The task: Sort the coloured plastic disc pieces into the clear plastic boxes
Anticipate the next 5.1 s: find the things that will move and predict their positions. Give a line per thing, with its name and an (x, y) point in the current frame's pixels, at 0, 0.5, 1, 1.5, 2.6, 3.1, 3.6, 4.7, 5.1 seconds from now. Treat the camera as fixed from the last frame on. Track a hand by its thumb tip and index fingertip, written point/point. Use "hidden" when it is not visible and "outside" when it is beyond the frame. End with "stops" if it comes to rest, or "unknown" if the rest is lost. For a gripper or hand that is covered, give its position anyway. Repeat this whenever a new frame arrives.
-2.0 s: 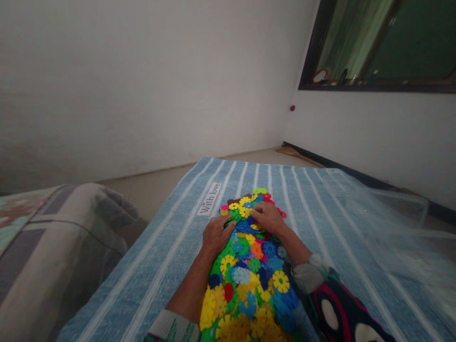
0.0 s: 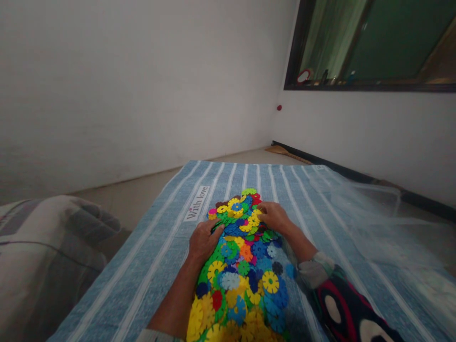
yellow plastic flower disc: hidden hidden (260, 220) (257, 222) (256, 221) (294, 207) hidden hidden hidden
right hand: (261, 216)/(258, 214) (261, 217)/(256, 209) (263, 223)/(259, 219) (260, 225)/(252, 220) (258, 227)/(253, 221) (293, 208)/(294, 206) (295, 215)/(284, 210) (292, 193)/(287, 191) (293, 188)/(290, 187)

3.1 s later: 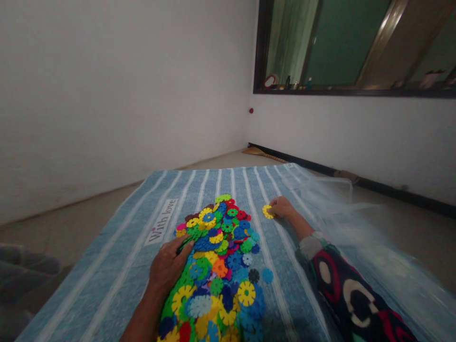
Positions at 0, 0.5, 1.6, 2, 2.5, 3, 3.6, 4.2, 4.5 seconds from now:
yellow plastic flower disc: (268, 211) hidden hidden hidden hidden (270, 191) stops
right hand: (268, 211)/(269, 209) (271, 218)/(261, 214) (268, 196)/(263, 195) (268, 191)/(266, 190) (263, 190)/(261, 189) (207, 221)/(212, 219) (206, 231)/(213, 229) (213, 229)/(218, 236) (216, 226)/(219, 234)

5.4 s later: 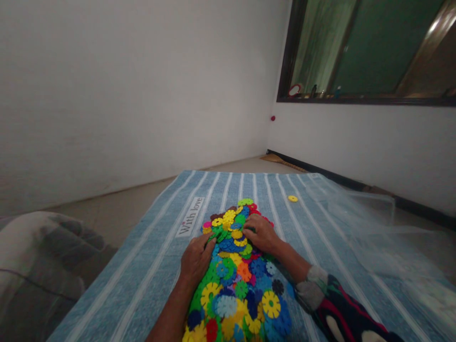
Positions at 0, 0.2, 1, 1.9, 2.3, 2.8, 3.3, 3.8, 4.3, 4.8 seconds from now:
right hand: (244, 231)/(243, 235) (245, 230)/(244, 235) (263, 219)/(261, 220) (262, 222)/(259, 222) (270, 232)/(267, 229) (279, 252)/(275, 248) (273, 283)/(270, 272) outside/(234, 311) (267, 272)/(263, 267) (250, 314)/(249, 287)

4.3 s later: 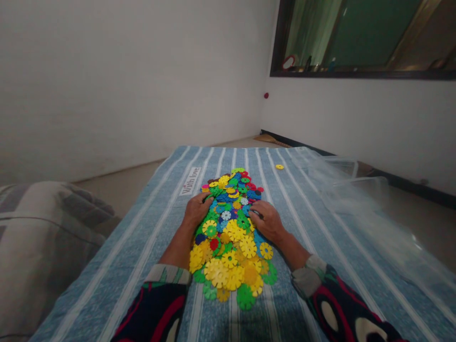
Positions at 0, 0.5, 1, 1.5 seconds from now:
right hand: (250, 213)/(248, 211) (237, 236)/(236, 222) (250, 215)/(250, 217) (252, 222)/(250, 222)

